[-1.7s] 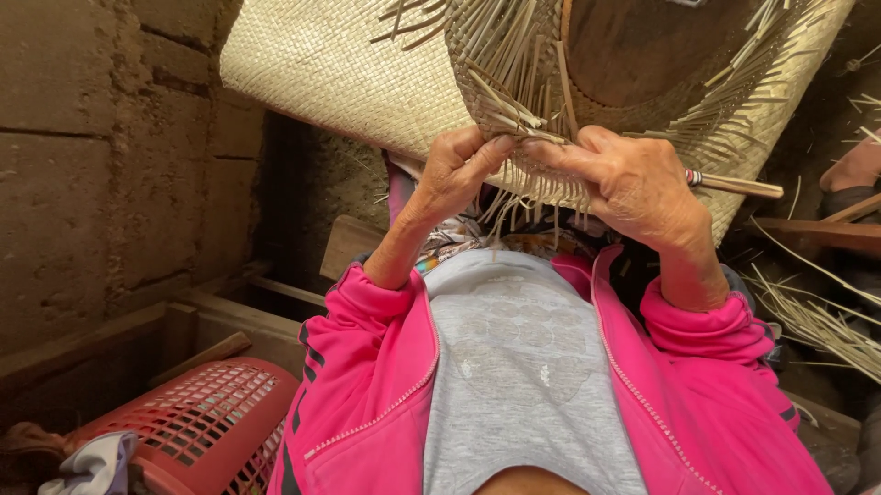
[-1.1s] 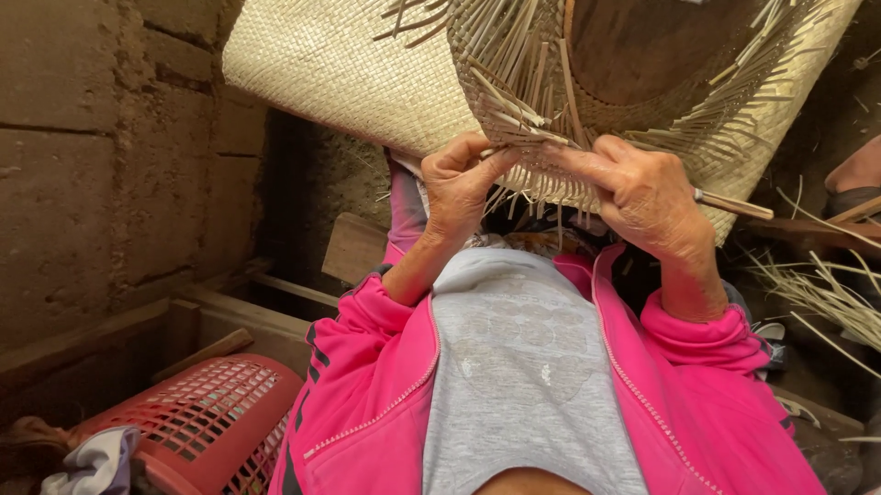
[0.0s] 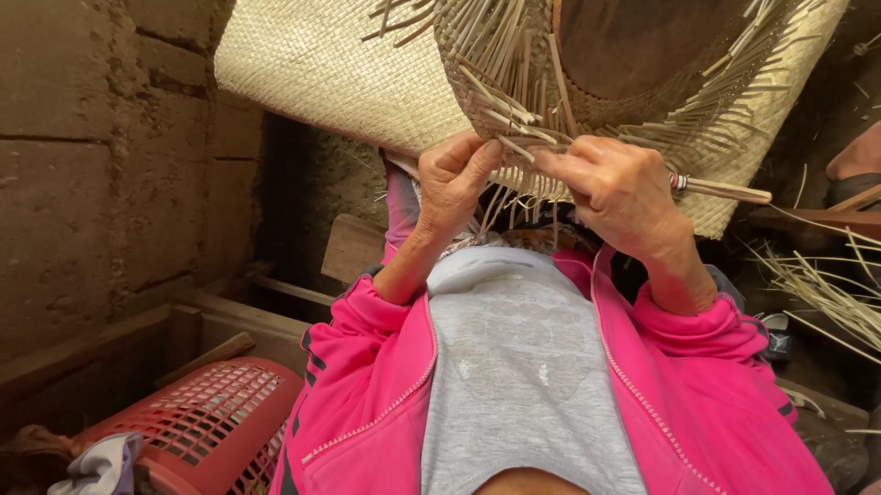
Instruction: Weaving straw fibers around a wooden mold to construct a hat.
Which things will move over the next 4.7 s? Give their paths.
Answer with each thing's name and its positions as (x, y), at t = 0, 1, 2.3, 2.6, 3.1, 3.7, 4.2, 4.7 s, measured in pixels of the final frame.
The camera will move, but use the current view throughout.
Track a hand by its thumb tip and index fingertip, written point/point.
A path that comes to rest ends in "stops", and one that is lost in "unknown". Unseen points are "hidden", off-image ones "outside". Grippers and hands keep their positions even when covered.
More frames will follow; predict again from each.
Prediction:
wooden-handled weaving tool: (680, 182) (674, 177) (659, 150) (658, 150) (660, 150) (661, 149) (658, 149) (678, 165)
left hand: (503, 138)/(509, 149) (488, 141)/(496, 169) (494, 166)/(503, 163) (505, 219)/(509, 214) (506, 162)/(496, 157) (507, 165)/(496, 158) (515, 153)/(513, 146) (477, 142)/(486, 137)
right hand: (570, 162)/(533, 157) (551, 162)/(537, 174) (537, 154)/(535, 162) (539, 155)/(541, 163) (537, 154)/(539, 166) (534, 156)/(542, 168) (530, 156)/(538, 170) (560, 154)/(534, 160)

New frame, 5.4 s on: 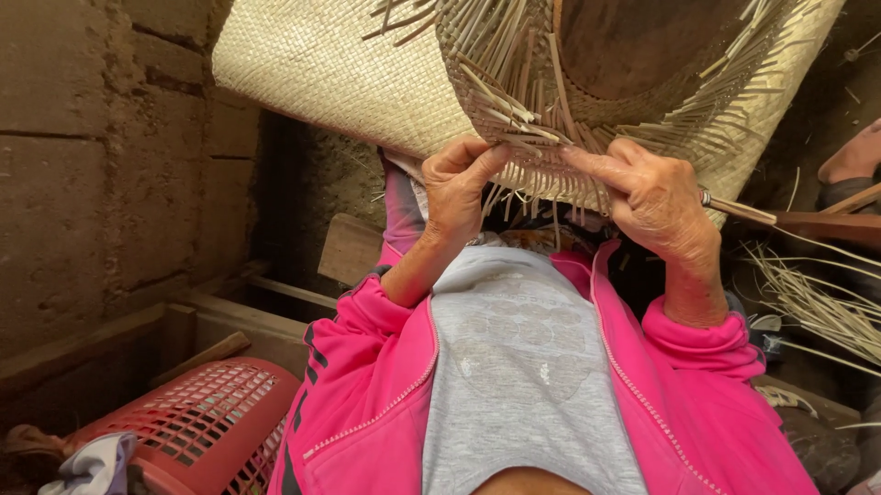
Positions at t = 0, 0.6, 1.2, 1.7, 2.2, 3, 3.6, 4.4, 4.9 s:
wooden-handled weaving tool: (705, 198) (717, 29) (706, 111) (692, 115) (702, 119) (629, 183) (641, 172) (631, 155) (631, 166)
small metal clipper: hidden outside outside outside (676, 2) (655, 5) stops
left hand: (509, 143)/(501, 146) (542, 163)/(535, 150) (504, 145)/(500, 132) (461, 133)/(464, 131) (424, 179)/(427, 187) (481, 119)/(489, 115) (479, 117)/(488, 124) (476, 114)/(481, 131) (466, 114)/(476, 133)
right hand: (610, 170)/(566, 154) (660, 6)/outside outside/(666, 34) outside/(672, 27) outside/(675, 33) (525, 151)/(500, 143) (529, 143)/(510, 150) (526, 136)/(496, 141) (524, 144)/(492, 145)

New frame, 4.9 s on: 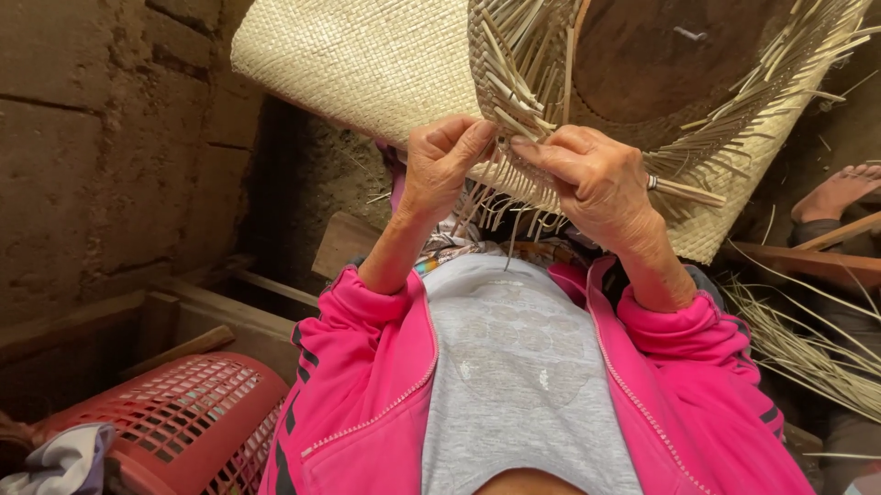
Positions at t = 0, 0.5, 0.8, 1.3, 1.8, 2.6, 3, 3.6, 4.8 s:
wooden-handled weaving tool: (651, 183) (650, 181) (663, 158) (646, 173) (641, 171) (643, 171) (643, 170) (649, 188) (664, 200)
left hand: (495, 120)/(502, 140) (494, 133)/(505, 139) (497, 135)/(506, 137) (493, 145)/(506, 137) (491, 181)/(493, 176) (495, 147)/(487, 137) (506, 136)/(511, 127) (470, 127)/(479, 120) (495, 129)/(500, 140)
right hand: (548, 154)/(517, 152) (539, 150)/(513, 154) (552, 137)/(517, 150) (536, 149)/(517, 144) (533, 148)/(514, 143) (532, 148)/(516, 146) (529, 149)/(515, 147) (556, 155)/(515, 143) (565, 174)/(530, 166)

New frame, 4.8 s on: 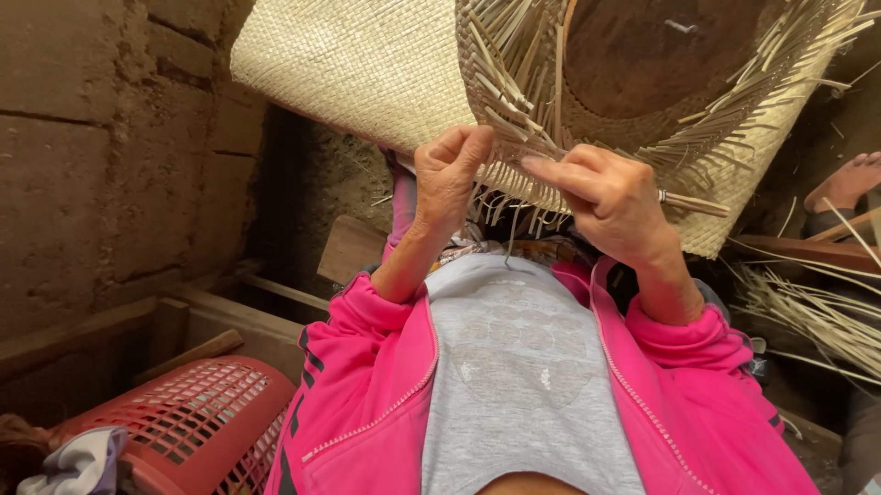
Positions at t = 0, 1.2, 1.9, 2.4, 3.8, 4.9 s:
wooden-handled weaving tool: (661, 197) (647, 178) (657, 173) (646, 164) (644, 168) (651, 175)
left hand: (490, 129)/(495, 140) (499, 129)/(506, 138) (493, 144)/(497, 144) (492, 154)/(502, 139) (496, 157)/(487, 146) (502, 149)/(490, 142)
right hand: (560, 172)/(524, 165) (544, 153)/(510, 153) (531, 155)/(520, 158) (532, 147)/(523, 156) (522, 151)/(521, 157) (541, 148)/(517, 151)

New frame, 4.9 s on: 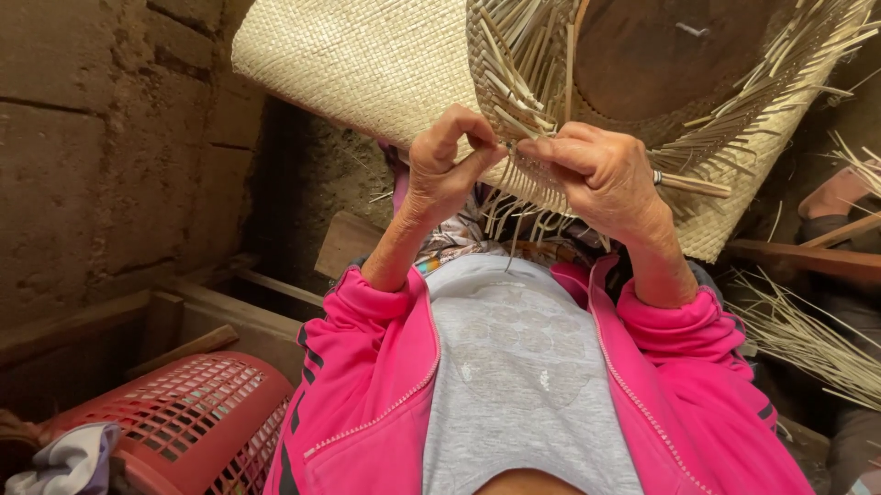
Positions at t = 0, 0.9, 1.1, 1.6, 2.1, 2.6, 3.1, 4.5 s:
wooden-handled weaving tool: (657, 177) (652, 198) (651, 200) (678, 216) (662, 198) (665, 199) (651, 182) (649, 171)
left hand: (508, 148)/(496, 141) (507, 147)/(505, 139) (508, 145)/(504, 141) (502, 134)/(503, 139) (489, 134)/(499, 152) (503, 132)/(511, 138) (517, 124)/(528, 136) (504, 156)/(509, 150)
right hand: (547, 148)/(523, 151) (560, 163)/(515, 146) (562, 164)/(514, 145) (589, 176)/(546, 156) (560, 172)/(526, 163) (561, 171)/(525, 152) (550, 157)/(521, 153) (535, 152)/(526, 162)

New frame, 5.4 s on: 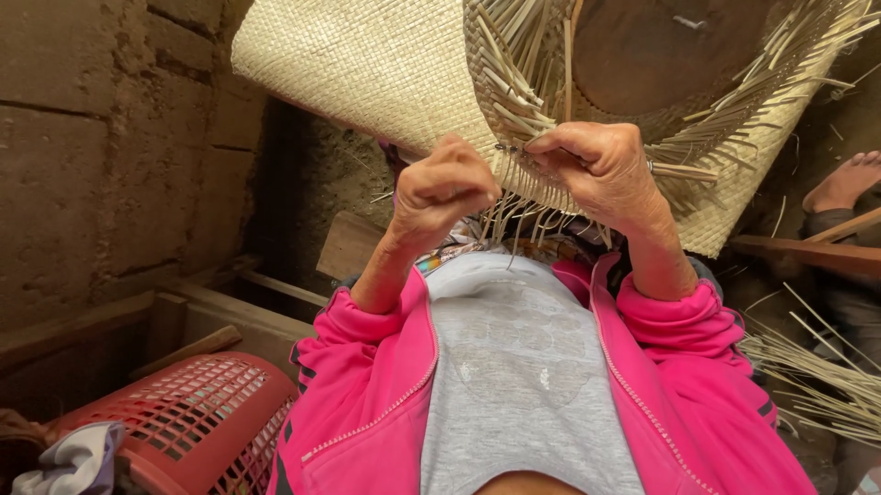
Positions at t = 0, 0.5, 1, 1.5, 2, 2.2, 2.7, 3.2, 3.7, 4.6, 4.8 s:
wooden-handled weaving tool: (651, 168) (655, 167) (657, 167) (657, 167) (665, 179) (654, 186) (700, 218) (685, 205) (669, 192) (663, 178) (672, 181)
left hand: (496, 197)/(501, 198) (506, 160)/(501, 157) (499, 148)/(499, 146) (516, 144)/(520, 138) (479, 138)/(470, 109) (524, 158)/(516, 148) (506, 144)/(502, 140) (523, 136)/(515, 132) (507, 136)/(514, 145) (499, 132)/(508, 149) (498, 135)/(507, 157)
right hand: (541, 150)/(530, 154) (538, 151)/(531, 153) (538, 152)/(533, 151) (535, 152)/(532, 158) (561, 155)/(528, 152) (556, 156)/(526, 151) (611, 174)/(571, 153) (610, 188)/(588, 167) (564, 164)/(533, 156) (552, 154)/(536, 167) (557, 156)/(541, 175)

